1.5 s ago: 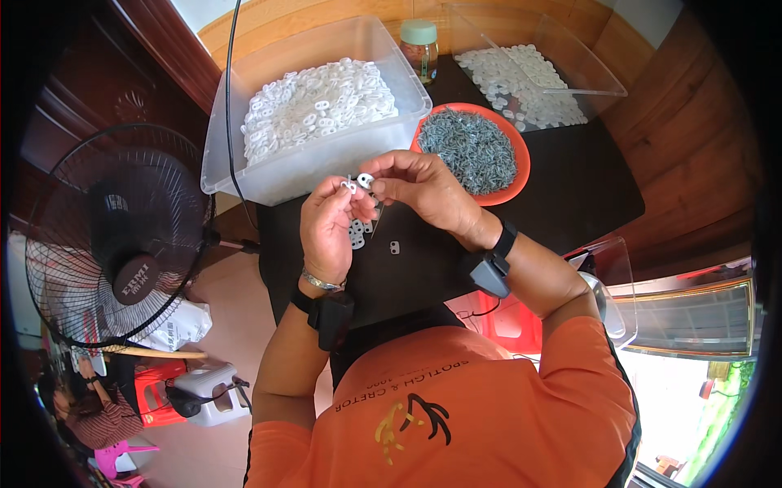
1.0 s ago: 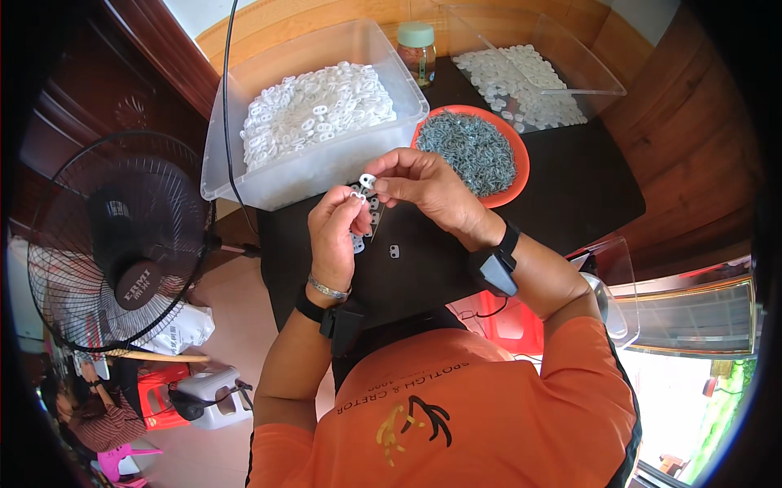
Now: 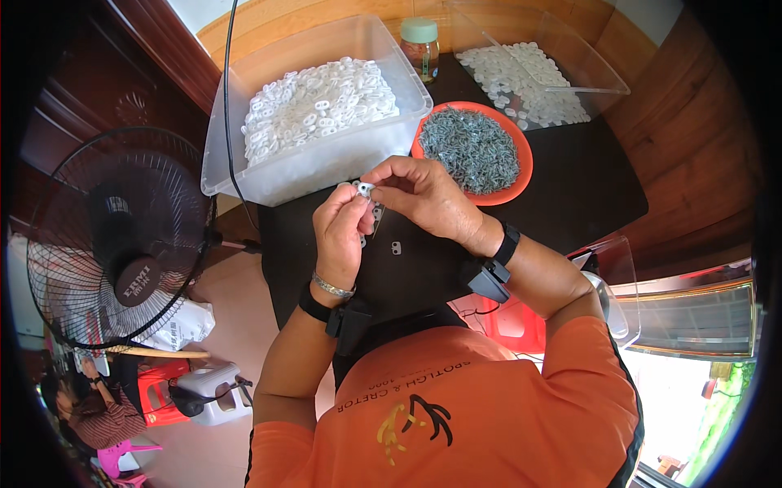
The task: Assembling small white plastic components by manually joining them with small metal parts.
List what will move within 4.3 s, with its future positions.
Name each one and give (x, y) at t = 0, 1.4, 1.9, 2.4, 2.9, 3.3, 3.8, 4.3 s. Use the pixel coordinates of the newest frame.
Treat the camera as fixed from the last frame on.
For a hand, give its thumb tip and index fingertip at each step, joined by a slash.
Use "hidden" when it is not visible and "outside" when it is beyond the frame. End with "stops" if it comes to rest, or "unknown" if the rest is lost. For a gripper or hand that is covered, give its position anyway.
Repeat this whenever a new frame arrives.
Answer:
white oval plastic shell: (365, 189) (370, 198) (369, 202) (374, 203) (380, 193) hidden hidden hidden
left hand: (361, 194)/(369, 207) (349, 190)/(367, 200) (352, 193)/(365, 210) (357, 194)/(368, 212) (341, 192)/(357, 209) (315, 176)/(330, 192) stops
right hand: (373, 195)/(365, 187) (369, 222)/(366, 193) (370, 221)/(365, 199) (373, 220)/(371, 203) (384, 201)/(379, 179) (522, 26)/(523, 6) (376, 216)/(377, 206) (379, 211)/(376, 205)

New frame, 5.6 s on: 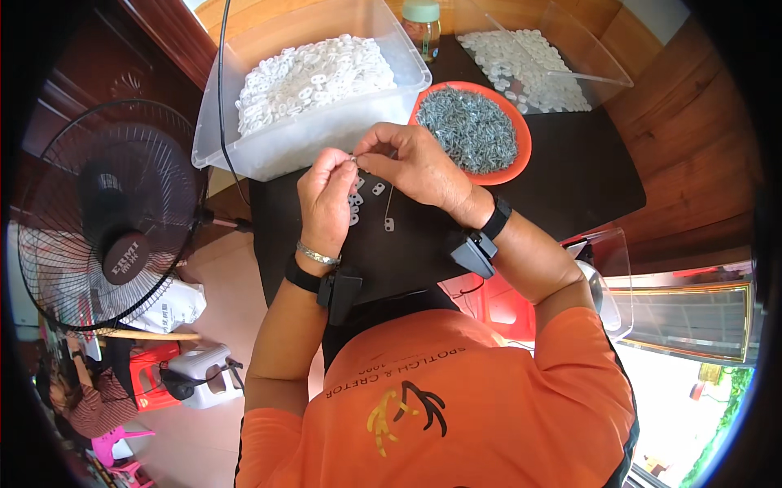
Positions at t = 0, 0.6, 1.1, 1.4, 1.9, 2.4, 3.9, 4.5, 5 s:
white plastic two-hole insert: (353, 157) (349, 160) (348, 163) (351, 161) (360, 165) (370, 170) (342, 160) (322, 152) (335, 158)
small metal spring: hidden hidden hidden hidden (458, 117) (379, 157) hidden hidden hidden
white oval plastic shell: hidden hidden hidden hidden hidden hidden hidden (351, 217) (357, 178)
right hand: (363, 161)/(360, 160) (362, 161)/(360, 159) (410, 140)/(405, 131) (459, 139)/(457, 138) (465, 127)/(460, 118) (381, 149)/(382, 156) (371, 158)/(372, 162) (360, 221)/(357, 212) (362, 178)/(349, 170)

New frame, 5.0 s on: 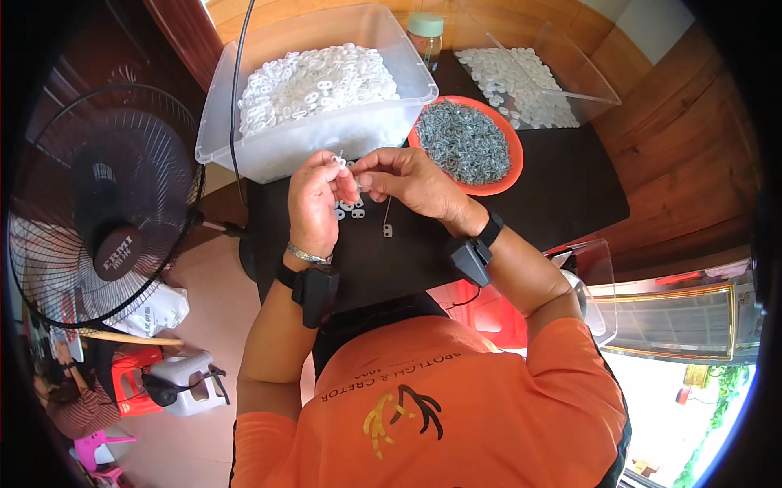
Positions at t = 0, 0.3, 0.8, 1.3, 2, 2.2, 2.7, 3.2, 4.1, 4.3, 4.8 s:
white plastic two-hole insert: (338, 161) (336, 161) (356, 170) (360, 174) (362, 175) (363, 175) (359, 173) (357, 168) (359, 177) (360, 180) hidden
white oval plastic shell: (358, 182) (358, 175) (369, 159) (368, 161) (368, 164) (370, 162) (363, 169) (362, 168) (362, 177) stops
left hand: (330, 161)/(340, 171) (329, 163)/(339, 171) (352, 171)/(355, 183) (357, 175)/(360, 185) (357, 177)/(361, 187) (359, 176)/(362, 187) (358, 177)/(362, 186) (353, 171)/(365, 182) (347, 169)/(362, 180) (346, 170)/(360, 184) (348, 172)/(358, 189)
right hand: (363, 182)/(350, 174) (363, 177)/(355, 173) (377, 158)/(367, 154) (376, 159)/(368, 154) (375, 161)/(368, 158) (378, 158)/(368, 156) (371, 169)/(364, 164) (361, 190)/(362, 168) (362, 198)/(360, 168) stops

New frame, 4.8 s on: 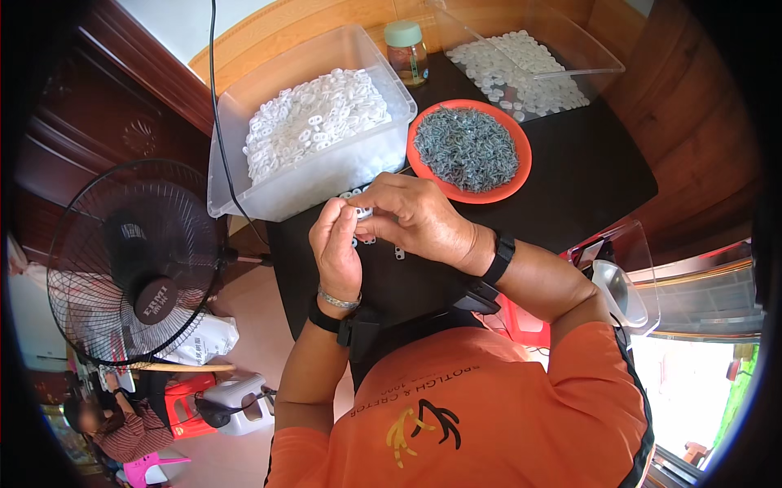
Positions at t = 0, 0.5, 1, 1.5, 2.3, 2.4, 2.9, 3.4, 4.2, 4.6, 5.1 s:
left hand: (347, 206)/(361, 219) (343, 219)/(358, 219) (343, 211)/(355, 229) (324, 204)/(343, 219) (304, 188)/(317, 197) (304, 188)/(317, 197) (349, 186)/(367, 198) (350, 196)/(365, 200) (356, 199)/(364, 211) (361, 199)/(367, 212) unknown
right hand: (363, 232)/(354, 205) (361, 244)/(350, 212) (357, 237)/(352, 215) (394, 176)/(385, 156) (378, 242)/(377, 232) (377, 238)/(379, 231) (373, 193)/(373, 188) (368, 205)/(359, 192) (453, 170)/(448, 160) (459, 146)/(463, 146) (458, 145)/(463, 141)

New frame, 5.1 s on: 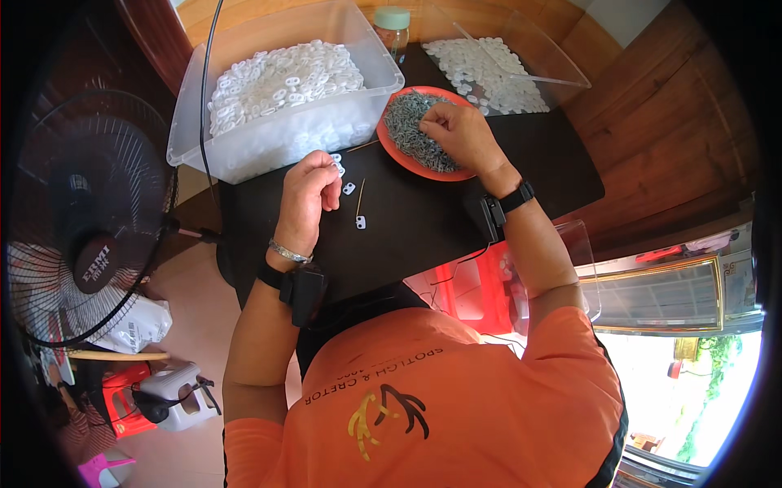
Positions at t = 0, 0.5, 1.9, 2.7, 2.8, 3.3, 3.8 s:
white plastic two-hole insert: (339, 168) (344, 171) (342, 171) (278, 155) (272, 154) (276, 152) (280, 153)
small metal spring: (422, 124) (377, 144) (345, 170) hidden hidden hidden hidden
right hand: (425, 127)/(430, 125) (382, 139)/(383, 144) (350, 168)/(353, 173) (355, 160)/(352, 154) (339, 172)/(335, 164) (319, 215)/(316, 204) (327, 213)/(329, 206)

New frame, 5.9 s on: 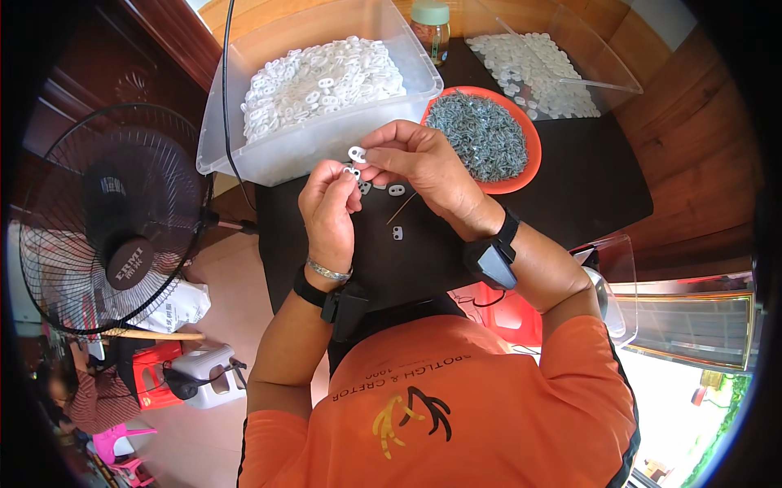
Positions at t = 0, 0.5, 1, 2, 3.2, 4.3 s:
white oval plastic shell: (357, 154) (355, 160) (353, 165) (355, 175) (353, 183) hidden
left hand: (347, 173)/(353, 182) (347, 174)/(353, 183) (342, 172)/(353, 179) (335, 167)/(354, 179) (333, 171)/(354, 186) (313, 155)/(327, 168)
right hand: (370, 152)/(362, 149) (366, 164)/(360, 155) (355, 186)/(356, 166) (356, 195)/(351, 162) (357, 195)/(352, 183) (418, 176)/(418, 175)

